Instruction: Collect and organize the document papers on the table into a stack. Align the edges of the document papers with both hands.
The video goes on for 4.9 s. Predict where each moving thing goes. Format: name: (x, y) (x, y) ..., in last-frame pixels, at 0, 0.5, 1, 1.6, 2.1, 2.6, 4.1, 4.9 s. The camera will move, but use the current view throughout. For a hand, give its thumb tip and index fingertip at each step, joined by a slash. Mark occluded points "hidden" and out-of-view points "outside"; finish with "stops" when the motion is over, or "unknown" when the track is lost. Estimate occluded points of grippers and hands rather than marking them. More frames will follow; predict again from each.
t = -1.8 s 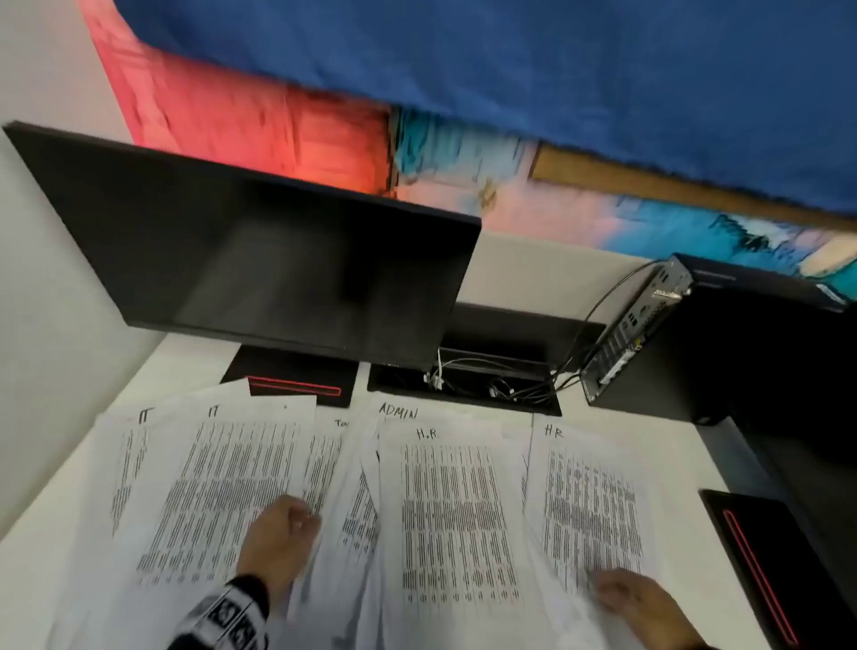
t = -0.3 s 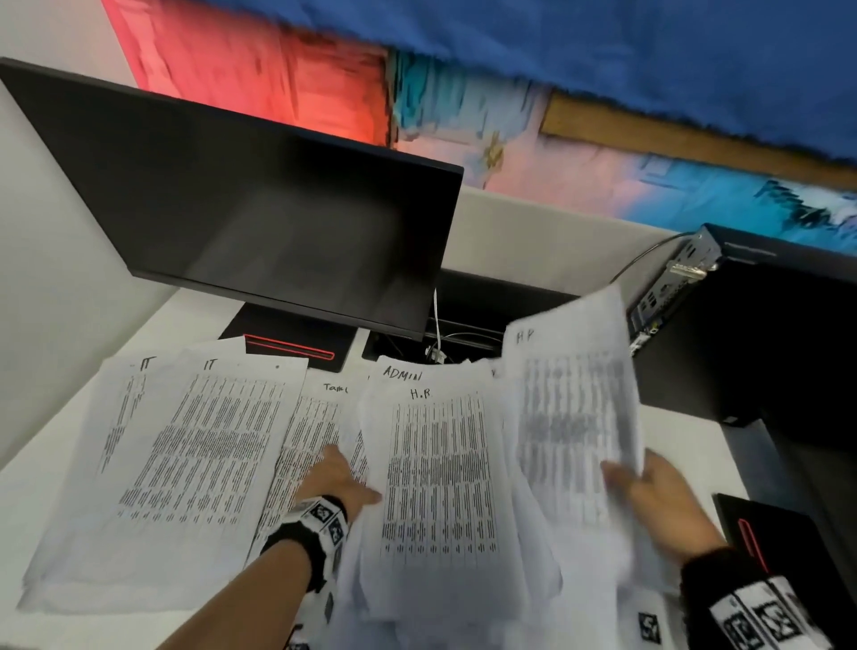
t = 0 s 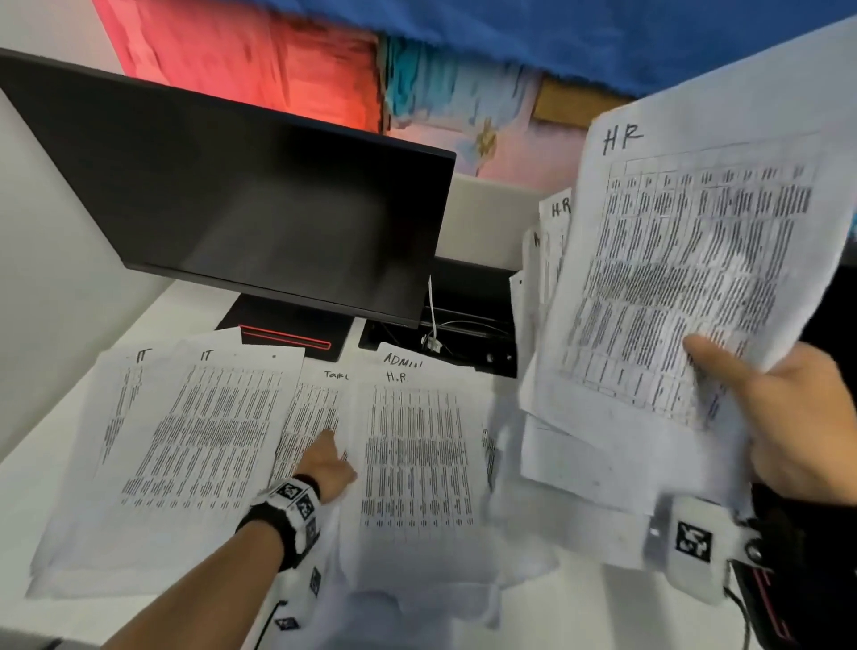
printed papers with IT top sheet: (181, 456) (181, 456) (181, 456) (214, 450) (195, 417) (330, 420) (407, 312) (400, 329)
printed papers marked HR: (676, 302) (454, 470) (450, 447) (404, 457) (395, 470) (444, 463) hidden hidden
printed papers marked H.R and ADMIN: (418, 476) (369, 483) (358, 435) (319, 480) (313, 484) hidden (514, 218) hidden
left hand: (348, 480)/(324, 437) (362, 441)/(331, 439) (353, 460)/(357, 436) (160, 438)/(73, 450) (115, 367)/(121, 370) (223, 392)/(231, 377) (318, 301)/(264, 260) (317, 315)/(312, 290)
right hand: (692, 335)/(687, 332) (496, 474)/(524, 487) (464, 466)/(509, 458) (423, 472)/(441, 469) (425, 487)/(448, 496) (430, 466)/(445, 489) (471, 354)/(485, 321) (450, 384)/(504, 376)

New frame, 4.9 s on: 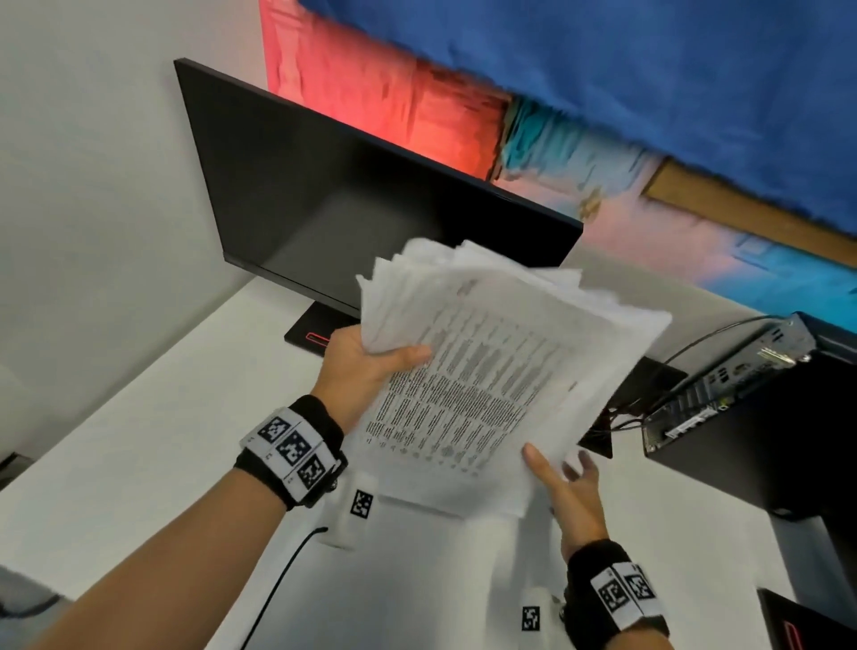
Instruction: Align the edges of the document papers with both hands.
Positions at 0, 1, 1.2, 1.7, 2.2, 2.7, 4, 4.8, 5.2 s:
printed papers with IT top sheet: (482, 375) (460, 402) (467, 390) (451, 393) (450, 399) (440, 408) (439, 406) (469, 400) (460, 412)
left hand: (424, 353)/(422, 327) (373, 359)/(370, 335) (383, 360)/(375, 336) (365, 376)/(358, 360) (375, 356)/(354, 341) (368, 308)/(354, 341) (373, 326)/(356, 335) (396, 380)/(389, 358) (387, 400)/(388, 373)
right hand: (528, 443)/(573, 442) (566, 441)/(571, 418) (550, 440)/(556, 415) (537, 443)/(542, 438) (524, 448)/(548, 416) (524, 453)/(549, 410) (516, 447)/(529, 432) (541, 449)/(555, 426) (548, 475)/(549, 455)

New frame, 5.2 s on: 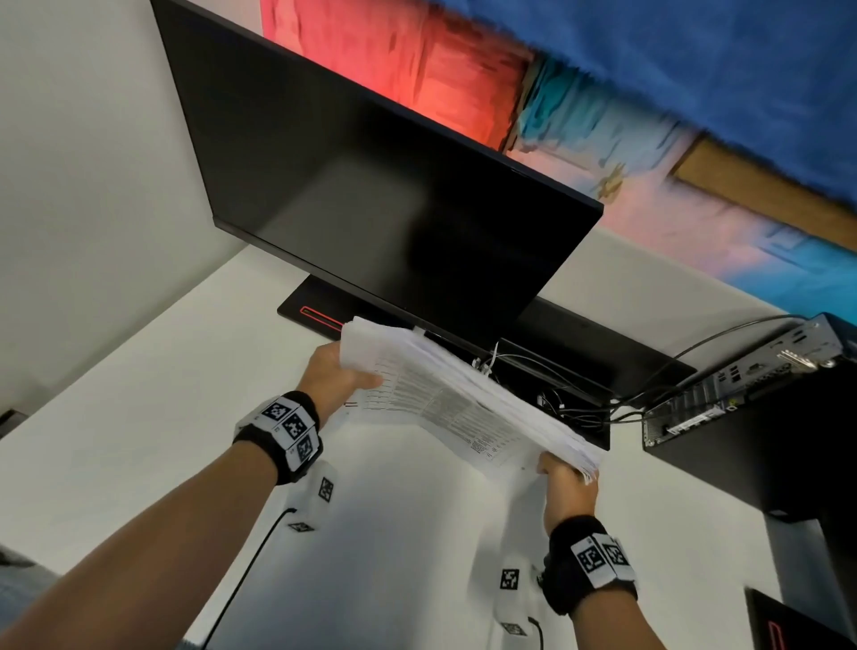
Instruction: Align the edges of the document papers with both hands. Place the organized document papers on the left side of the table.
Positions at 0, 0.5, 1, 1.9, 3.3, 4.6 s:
printed papers with IT top sheet: (455, 402) (457, 408) (462, 402) (484, 387) (467, 397) (213, 398)
left hand: (380, 383)/(382, 355) (391, 344)/(369, 333) (380, 301)/(372, 316) (426, 357)/(418, 340) (386, 357)/(385, 365) (147, 388)/(146, 390)
right hand: (543, 468)/(546, 449) (545, 460)/(552, 437) (594, 404)/(587, 401) (564, 447)/(578, 434) (538, 450)/(547, 425) (287, 414)/(289, 421)

